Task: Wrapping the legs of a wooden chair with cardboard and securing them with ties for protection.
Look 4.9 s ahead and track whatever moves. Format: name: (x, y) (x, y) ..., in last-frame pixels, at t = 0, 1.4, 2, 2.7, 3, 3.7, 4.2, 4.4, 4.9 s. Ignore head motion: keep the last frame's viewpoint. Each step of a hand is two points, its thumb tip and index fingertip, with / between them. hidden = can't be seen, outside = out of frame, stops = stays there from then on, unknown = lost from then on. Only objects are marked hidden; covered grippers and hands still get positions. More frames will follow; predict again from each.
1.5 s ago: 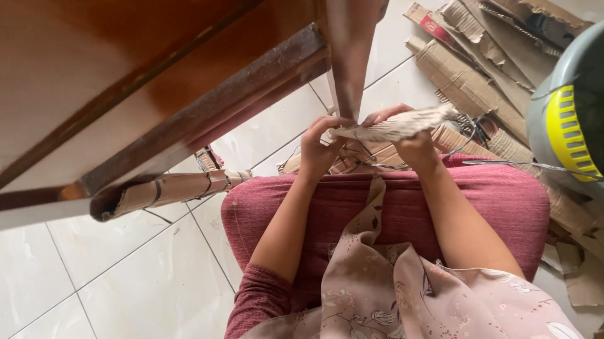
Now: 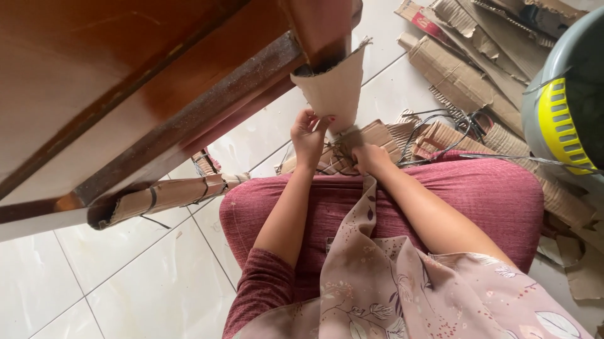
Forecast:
brown cardboard sheet: (334, 92) (339, 89) (339, 89) (339, 80) (338, 66) stops
black plastic tie string: hidden (342, 154) (342, 155) (344, 156) (345, 158) (332, 168) (362, 129) stops
left hand: (336, 116)/(323, 115) (344, 118)/(324, 106) (344, 118)/(325, 108) (342, 110)/(325, 101) (341, 102)/(323, 92) (342, 106)/(325, 97) (342, 111)/(315, 94) (343, 129)/(312, 113) (357, 130)/(360, 128)
right hand: (356, 168)/(356, 159) (347, 151)/(352, 149) (347, 153)/(351, 151) (349, 153)/(353, 152) (352, 158)/(356, 157) (341, 169)/(336, 165) (363, 128)/(365, 135) (380, 100)/(376, 111) (374, 106)/(368, 111)

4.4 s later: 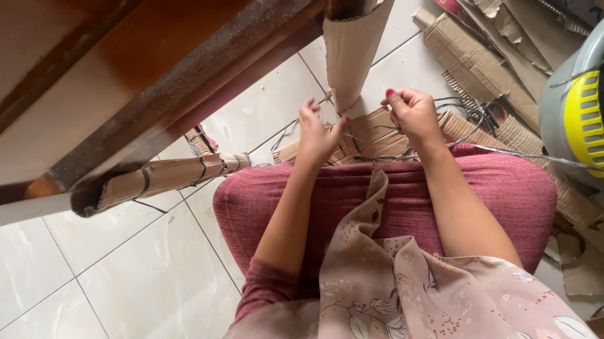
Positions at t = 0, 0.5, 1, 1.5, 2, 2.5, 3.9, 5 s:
black plastic tie string: (368, 115) (368, 118) (378, 114) (410, 85) (414, 35) (390, 51) (373, 65) (318, 115)
left hand: (347, 120)/(314, 101) (363, 123)/(366, 121) (352, 115)/(356, 117) (332, 104)/(335, 112) (328, 106)/(333, 105) (326, 111)/(326, 105) (317, 101)/(310, 89) (305, 133)/(307, 132)
right hand: (389, 89)/(384, 101) (384, 98)/(377, 103) (407, 117)/(407, 119) (447, 92)/(443, 94) (429, 54)/(423, 56) (405, 79)/(406, 78) (372, 77)/(372, 52) (374, 117)/(369, 110)

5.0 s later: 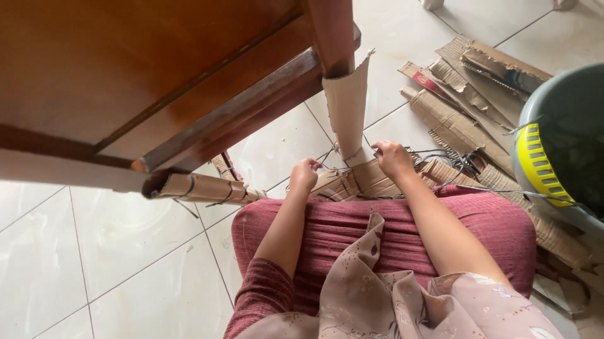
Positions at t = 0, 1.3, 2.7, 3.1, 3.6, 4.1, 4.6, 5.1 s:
brown cardboard sheet: (347, 108) (360, 105) (345, 112) (346, 115) (346, 114) (350, 112) (353, 110) (355, 108)
black plastic tie string: (330, 152) (356, 147) (355, 147) (357, 141) (356, 139) (359, 140) (348, 146) (358, 138)
left hand: (318, 166)/(321, 166) (352, 147)/(357, 141) (355, 152)/(359, 149) (355, 145)/(357, 140) (354, 144)/(358, 139) (352, 145)/(359, 139) (350, 146)/(355, 140) (354, 145)/(361, 134)
right hand: (376, 154)/(372, 148) (356, 165)/(355, 160) (352, 136)/(368, 124) (359, 134)/(371, 129) (359, 134)/(369, 129) (364, 139)/(366, 135) (352, 145)/(354, 138) (363, 142)/(360, 139)

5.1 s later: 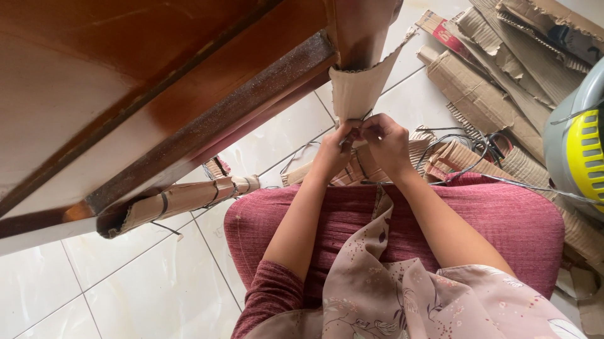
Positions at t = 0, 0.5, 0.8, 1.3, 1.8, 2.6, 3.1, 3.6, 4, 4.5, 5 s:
black plastic tie string: (360, 127) (362, 124) (362, 120) (362, 124) (348, 134) (347, 133) (346, 134) (347, 135) (352, 144) (352, 133) (351, 126)
left hand: (355, 136)/(364, 123) (356, 138)/(363, 126) (350, 138)/(363, 125) (352, 134)/(357, 132) (344, 134)/(355, 131) (344, 131)/(354, 128) (345, 131)/(352, 128) (361, 149)/(351, 141) (349, 155)/(350, 151) (332, 137)/(338, 134) (314, 118)/(321, 125)
right hand: (366, 131)/(362, 128) (357, 135)/(362, 121) (358, 129)/(366, 117) (358, 133)/(362, 120) (350, 137)/(356, 130) (346, 136)/(351, 138) (347, 137)/(352, 138) (354, 145)/(355, 144) (365, 150)/(358, 144) (367, 142)/(365, 141) (380, 109)/(377, 115)

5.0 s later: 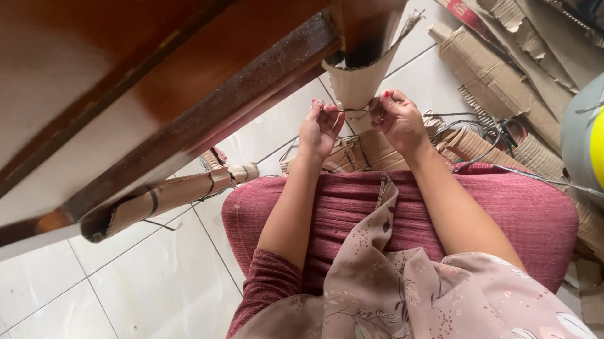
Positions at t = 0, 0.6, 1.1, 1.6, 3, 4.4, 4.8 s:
left hand: (314, 101)/(322, 108) (312, 102)/(322, 112) (314, 100)/(324, 110) (304, 103)/(314, 110) (363, 114)/(358, 113) stops
right hand: (385, 92)/(382, 99) (357, 121)/(361, 122) (355, 125)/(362, 127) (363, 119)/(368, 117) (367, 110)/(376, 112) (367, 126)/(365, 125) (356, 130)/(358, 124)

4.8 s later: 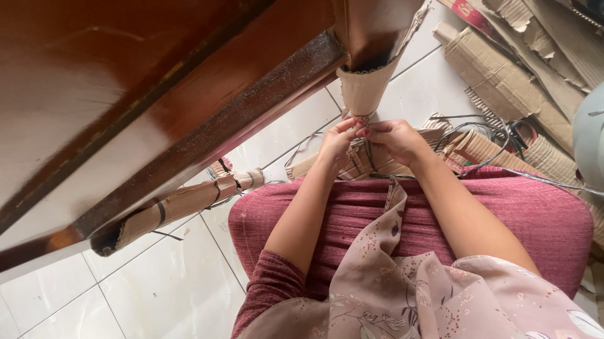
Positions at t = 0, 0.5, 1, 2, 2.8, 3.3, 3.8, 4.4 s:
left hand: (365, 119)/(360, 117) (365, 119)/(360, 116) (365, 111)/(363, 114) stops
right hand: (359, 134)/(361, 128) (364, 130)/(366, 125) (363, 125)/(364, 126) (364, 116)/(371, 114) (375, 119)/(370, 112) (368, 121)/(367, 113) stops

